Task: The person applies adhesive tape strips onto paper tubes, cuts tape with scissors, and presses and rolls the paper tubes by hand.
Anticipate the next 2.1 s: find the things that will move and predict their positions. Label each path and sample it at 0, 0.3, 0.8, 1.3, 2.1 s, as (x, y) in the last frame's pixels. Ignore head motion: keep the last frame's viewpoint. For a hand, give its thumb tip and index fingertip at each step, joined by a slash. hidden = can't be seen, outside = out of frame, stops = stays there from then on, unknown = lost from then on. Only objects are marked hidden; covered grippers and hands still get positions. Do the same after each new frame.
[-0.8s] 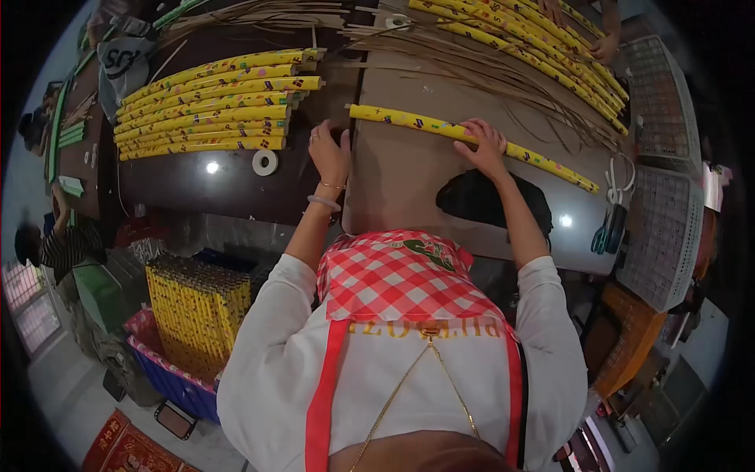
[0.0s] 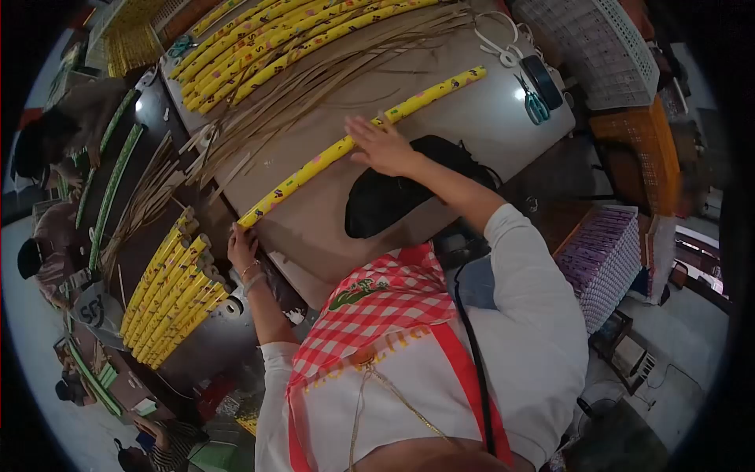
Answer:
yellow patterned paper tube: (354, 139) (356, 138) (315, 172) (178, 279) hidden
left hand: (232, 224)/(242, 227) (232, 223)/(240, 227) (212, 258)/(223, 258) (167, 342)/(165, 343) (280, 329)/(283, 322)
right hand: (356, 156)/(349, 128) (468, 85)/(475, 67) (487, 68)/(475, 70) (244, 184)/(248, 177) (311, 289)/(307, 284)

